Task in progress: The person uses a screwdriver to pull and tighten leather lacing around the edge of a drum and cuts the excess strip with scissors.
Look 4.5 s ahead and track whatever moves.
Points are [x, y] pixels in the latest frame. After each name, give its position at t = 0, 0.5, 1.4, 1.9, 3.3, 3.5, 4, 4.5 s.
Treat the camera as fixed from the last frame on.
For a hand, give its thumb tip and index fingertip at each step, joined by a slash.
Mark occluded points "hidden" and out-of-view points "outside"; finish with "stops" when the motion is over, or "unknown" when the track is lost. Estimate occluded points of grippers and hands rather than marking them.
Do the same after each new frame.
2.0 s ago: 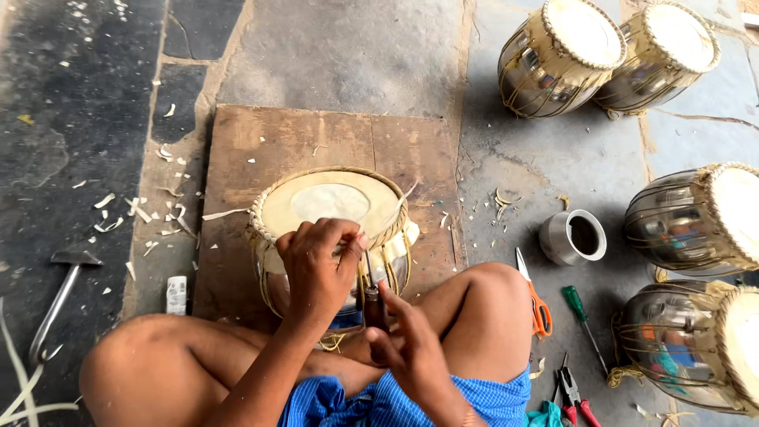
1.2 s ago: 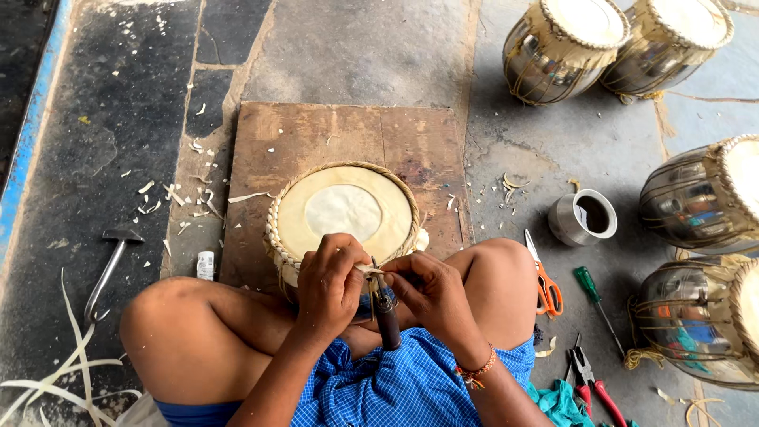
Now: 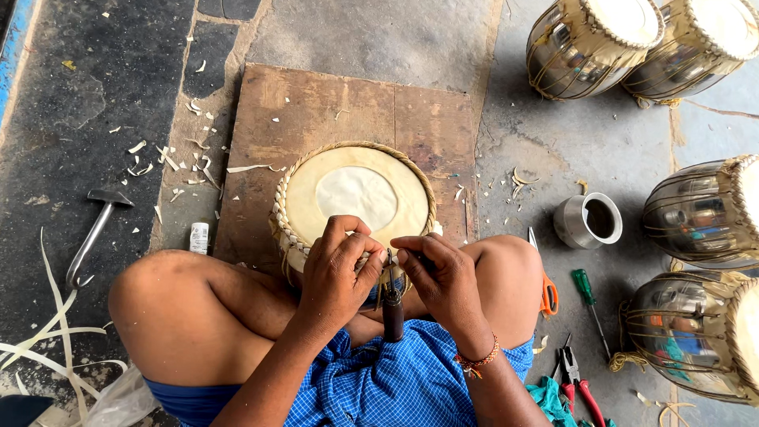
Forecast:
metal tabla drum with braided rim: [355, 217] [349, 211] [342, 212] [355, 214] [358, 186] [358, 190] [353, 184] [353, 207]
wooden-handled awl (screwdriver): [393, 308] [393, 308] [442, 339] [398, 243] [423, 262] [400, 263] [384, 259] [386, 281]
pale leather lacing strip: [382, 256] [383, 254] [385, 142] [369, 231] [387, 172] [391, 150] [385, 150] [385, 208]
left hand: [383, 255]/[374, 252] [385, 268]/[373, 241] [359, 182]/[358, 167] [376, 227]/[373, 213] [397, 208]/[366, 182] [395, 196]/[364, 175] [382, 180]/[358, 172] [385, 230]/[380, 221]
right hand: [400, 256]/[396, 244] [414, 258]/[419, 252] [420, 347]/[427, 329] [390, 245]/[402, 236] [425, 271]/[423, 236] [408, 264]/[401, 234] [391, 249]/[381, 224] [384, 298]/[395, 267]

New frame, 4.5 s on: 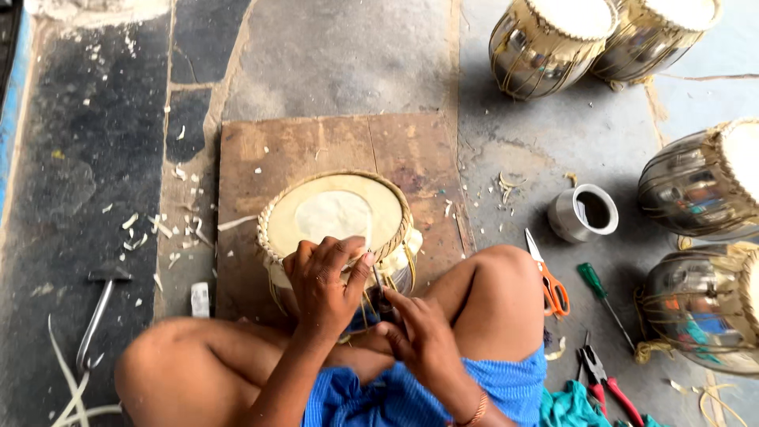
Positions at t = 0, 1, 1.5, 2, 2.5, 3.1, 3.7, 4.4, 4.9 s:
metal tabla drum with braided rim: [337, 241] [354, 254] [345, 255] [346, 247] [353, 241] [355, 234] [348, 251] [362, 243] [357, 229]
wooden-handled awl (screwdriver): [387, 304] [394, 339] [394, 339] [394, 339] [394, 339] [394, 339] [374, 281] [416, 283] [436, 285]
pale leather lacing strip: [368, 237] [377, 288] [364, 289] [367, 289] [373, 288] [378, 292] [354, 222] [398, 275] [387, 268]
left hand: [371, 259]/[365, 250] [391, 309]/[377, 300] [375, 300]/[363, 301] [376, 294]/[365, 306] [381, 296]/[371, 303] [389, 297]/[380, 299] [355, 231]/[346, 228] [397, 284]/[392, 268] [390, 275]/[386, 262]
right hand: [384, 323]/[390, 290] [396, 303]/[377, 281] [401, 292]/[388, 273] [399, 295]/[387, 284] [392, 298]/[386, 285] [403, 298]/[412, 287] [399, 334]/[395, 297] [402, 287]/[416, 287] [411, 291]/[424, 278]

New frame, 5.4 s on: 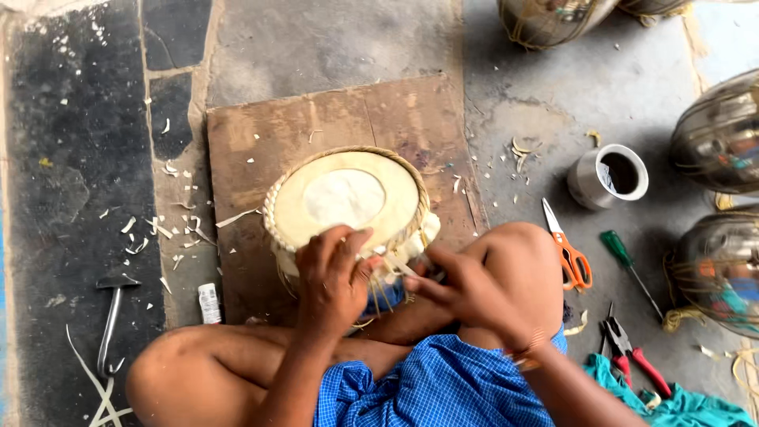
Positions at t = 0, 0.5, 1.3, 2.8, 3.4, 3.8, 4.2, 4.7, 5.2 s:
metal tabla drum with braided rim: [346, 221] [341, 181] [340, 218] [344, 197] [345, 207] [346, 214] [351, 223] stops
wooden-handled awl (screwdriver): [434, 270] [613, 238] [598, 150] hidden [336, 214] [348, 237] [368, 227] [351, 240] [351, 240]
pale leather lacing strip: [398, 266] [352, 209] [374, 297] [374, 297] [374, 297] [374, 297] [374, 297] [358, 300] [355, 304]
left hand: [378, 254]/[372, 234] [357, 210]/[349, 202] [343, 266]/[344, 247] [340, 248]/[343, 236] [340, 254]/[340, 235] [342, 254]/[341, 238] [348, 257]/[347, 246] [357, 298]/[357, 304] [366, 304]/[359, 310]
right hand: [414, 275]/[430, 262] [610, 263]/[624, 247] [610, 160]/[644, 141] [308, 166]/[308, 180] [316, 175]/[323, 197] [371, 181]/[363, 204] [391, 171]/[365, 172] [372, 322]/[378, 309] [368, 316]/[375, 310]

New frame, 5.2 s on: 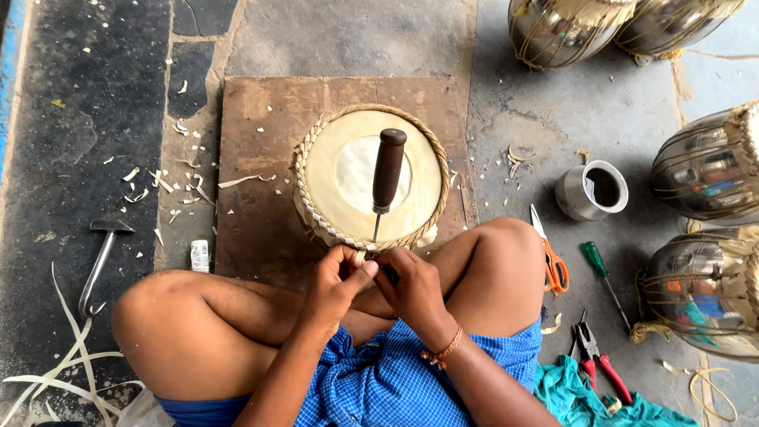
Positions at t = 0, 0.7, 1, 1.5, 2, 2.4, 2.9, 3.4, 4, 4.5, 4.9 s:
metal tabla drum with braided rim: [371, 180] [371, 180] [371, 180] [371, 180] [371, 180] [372, 174] [368, 176] [372, 178] [373, 171] [347, 167] [367, 162]
wooden-handled awl (screwdriver): [387, 176] [375, 155] [376, 150] [381, 150] [385, 151] [388, 151] [404, 298] [398, 263] stops
pale leather lacing strip: [359, 259] [356, 246] [360, 245] [364, 244] [365, 246] [371, 247] [379, 248] [377, 248] hidden hidden hidden
left hand: [370, 260]/[362, 266] [356, 250]/[347, 242] [362, 250]/[352, 241] [368, 249]/[355, 238] [382, 246]/[360, 236] [387, 242]/[387, 230] [386, 256]/[378, 222] [385, 255]/[374, 221] [376, 241]/[375, 229] [375, 233]/[366, 228] [393, 230]/[379, 212]
right hand: [372, 269]/[380, 264] [366, 134]/[379, 100] [368, 132]/[381, 99] [371, 132]/[383, 100] [375, 132]/[389, 100] [371, 142]/[403, 109] [398, 298]/[378, 275] [402, 245]/[399, 235] [379, 239]/[384, 224] [439, 180]/[429, 190] [397, 270]/[401, 259]

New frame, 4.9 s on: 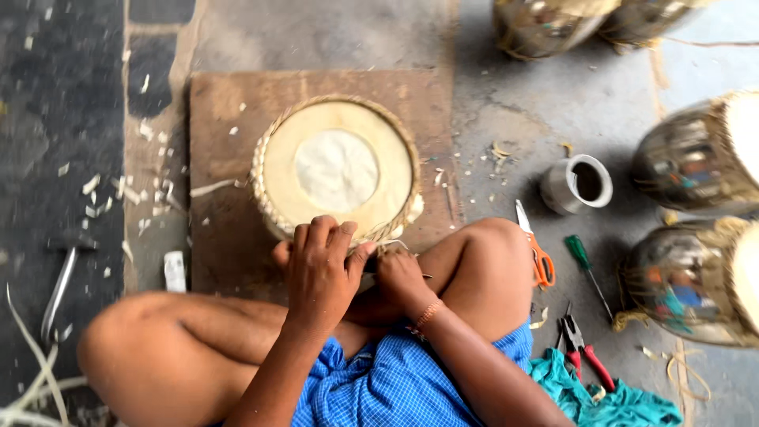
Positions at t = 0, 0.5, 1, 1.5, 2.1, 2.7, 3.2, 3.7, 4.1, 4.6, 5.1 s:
metal tabla drum with braided rim: [336, 178] [319, 192] [321, 186] [324, 183] [300, 175] [293, 159] [317, 174] [331, 197] [340, 202] [329, 183] [329, 183]
wooden-handled awl (screwdriver): [385, 268] [447, 307] [652, 167] [655, 129] [361, 135] hidden hidden [335, 197] stops
left hand: [371, 249]/[354, 231] [356, 236]/[345, 239] [343, 232]/[339, 227] [346, 237]/[341, 235] [335, 232]/[331, 226] [308, 227]/[306, 214] [311, 224]/[312, 212] [339, 255]/[326, 238] [347, 264]/[343, 249] [339, 261]/[340, 270] [328, 272]/[340, 277]
right hand: [380, 278]/[383, 266] [461, 330]/[439, 288] [618, 172]/[648, 160] [629, 131]/[662, 116] [387, 142]/[404, 111] [260, 127]/[270, 162] [312, 181]/[326, 198] [370, 269]/[382, 262] [357, 304]/[372, 301] [346, 293]/[350, 300] [356, 282]/[353, 280]

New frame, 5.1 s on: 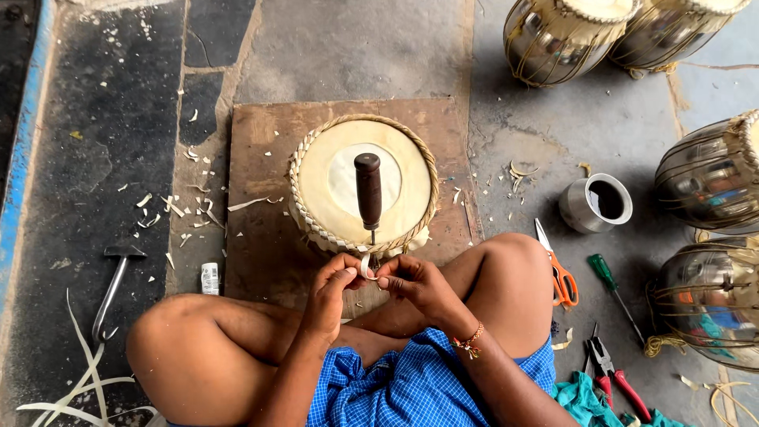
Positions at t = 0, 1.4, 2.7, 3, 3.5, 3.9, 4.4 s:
right hand: [380, 281]/[377, 279] [384, 274]/[387, 270] [382, 277]/[382, 267] [382, 277]/[381, 266] stops

